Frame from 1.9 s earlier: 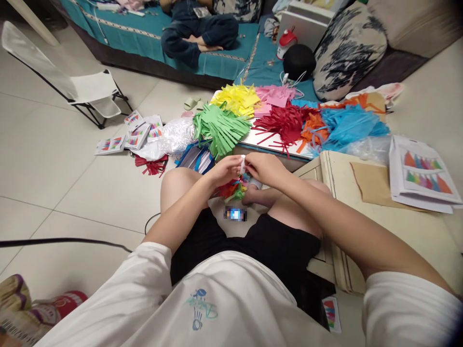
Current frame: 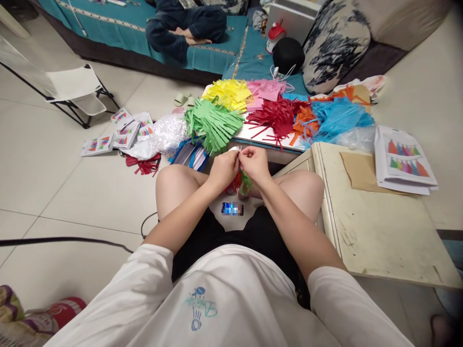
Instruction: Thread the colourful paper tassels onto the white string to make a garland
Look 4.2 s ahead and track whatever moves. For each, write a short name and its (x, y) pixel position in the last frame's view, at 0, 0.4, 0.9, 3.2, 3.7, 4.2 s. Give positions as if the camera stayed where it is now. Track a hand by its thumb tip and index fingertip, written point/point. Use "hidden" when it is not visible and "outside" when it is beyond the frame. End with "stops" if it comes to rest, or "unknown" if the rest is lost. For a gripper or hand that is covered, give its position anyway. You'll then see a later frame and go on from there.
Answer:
multicoloured tassel garland on white string: (239, 180) (226, 179) (245, 156) (228, 160) (244, 139) (281, 149)
left hand: (237, 159)/(241, 162) (240, 162)/(250, 158) (249, 176)/(245, 147) (239, 136)/(237, 132) (254, 138)/(252, 118) (287, 161)/(296, 135)
right hand: (236, 154)/(238, 158) (244, 151)/(244, 153) (244, 135)/(247, 140) (238, 143)/(233, 142) (241, 120)/(239, 123) (288, 126)/(277, 128)

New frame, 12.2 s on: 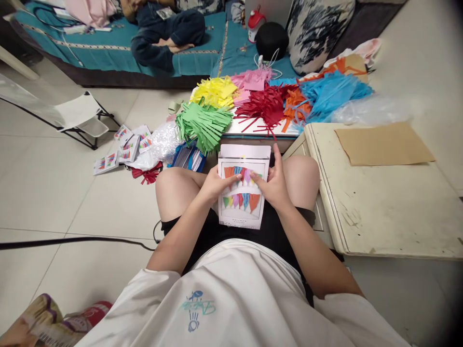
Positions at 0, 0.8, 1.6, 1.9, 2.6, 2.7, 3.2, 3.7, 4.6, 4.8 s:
white packaging bag with garland picture: (242, 187) (238, 143) (237, 145) (237, 144) (237, 145) (237, 145) (237, 147) (237, 153) (241, 161) (240, 159)
left hand: (243, 174)/(236, 169) (233, 125)/(228, 116) (223, 126)/(222, 122) (220, 125)/(225, 124) (222, 120)/(225, 122) (222, 120)/(224, 120) (222, 121)/(220, 112) (220, 120)/(220, 125) (223, 127)/(225, 134) (229, 133)/(228, 134)
right hand: (252, 170)/(270, 147) (248, 118)/(247, 120) (257, 120)/(254, 123) (258, 119)/(253, 120) (258, 118)/(253, 119) (259, 118)/(254, 117) (258, 119)/(258, 116) (255, 120)/(259, 123) (253, 128)/(252, 133) (254, 127)/(254, 133)

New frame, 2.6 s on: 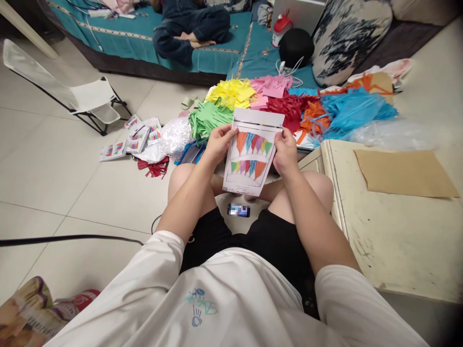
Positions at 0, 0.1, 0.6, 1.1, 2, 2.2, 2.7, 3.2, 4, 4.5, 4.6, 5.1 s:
white packaging bag with garland picture: (251, 153) (251, 153) (251, 156) (251, 161) (254, 171) (253, 168) (253, 172) (253, 175) stops
left hand: (240, 126)/(242, 128) (240, 126)/(241, 126) (240, 128)/(238, 118) (239, 126)/(236, 130) (240, 134)/(240, 140) (245, 141)/(243, 141) (249, 143)/(248, 138) (249, 140)/(249, 137) (249, 136)/(250, 137) stops
right hand: (279, 130)/(271, 128) (279, 130)/(272, 126) (278, 130)/(277, 126) (274, 130)/(277, 133) (271, 139)/(268, 142) (272, 138)/(270, 142) (267, 143)/(269, 144) stops

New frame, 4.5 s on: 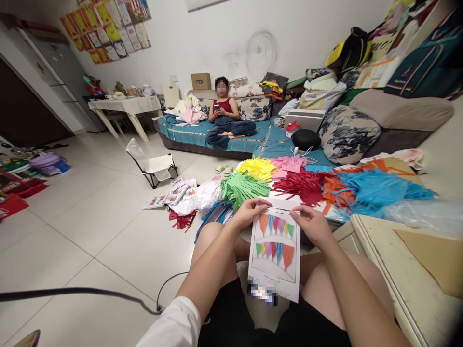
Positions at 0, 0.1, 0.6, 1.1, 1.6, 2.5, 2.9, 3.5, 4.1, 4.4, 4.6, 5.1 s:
white packaging bag with garland picture: (276, 247) (276, 247) (276, 247) (275, 248) (292, 264) outside outside stops
glossy tan backing sheet: (438, 263) (438, 263) (438, 263) (438, 263) (438, 263) outside (390, 287) (350, 274) (357, 272) (354, 289) (362, 301) (363, 302)
left hand: (270, 207)/(270, 206) (270, 207)/(270, 206) (270, 207)/(270, 206) (270, 208)/(269, 206) (285, 217)/(277, 198) (361, 285)/(344, 268) (319, 228)/(325, 236) (311, 244)/(303, 213) (311, 236)/(301, 213) (377, 285)/(376, 250) (376, 282)/(368, 256) (372, 287)/(376, 279)
right hand: (288, 212)/(291, 212) (288, 212)/(291, 212) (288, 212)/(291, 212) (289, 213)/(290, 213) (304, 222)/(305, 221) (455, 301)/(441, 281) (402, 321)/(380, 289) (374, 263)/(380, 225) (364, 262)/(370, 235) (352, 276)/(356, 265) (360, 279)/(362, 274) (379, 284)/(378, 274)

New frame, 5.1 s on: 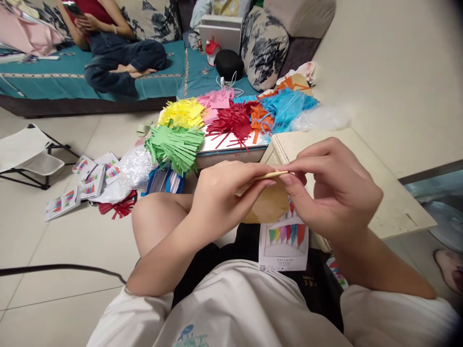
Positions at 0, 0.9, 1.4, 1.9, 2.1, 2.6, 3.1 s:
glossy tan backing sheet: (266, 200) (254, 205) (246, 208) (244, 214) (243, 213) (243, 217) (239, 210)
left hand: (275, 182)/(279, 174) (268, 182)/(270, 180) (259, 178)/(267, 176) (262, 177)/(266, 177) (260, 178)/(266, 178) (256, 179)/(264, 182) (262, 166)/(256, 175)
right hand: (281, 177)/(278, 169) (274, 178)/(262, 173) (271, 175)/(259, 171) (271, 177)/(261, 173) (271, 174)/(258, 170) (267, 177)/(256, 176) (280, 182)/(273, 187)

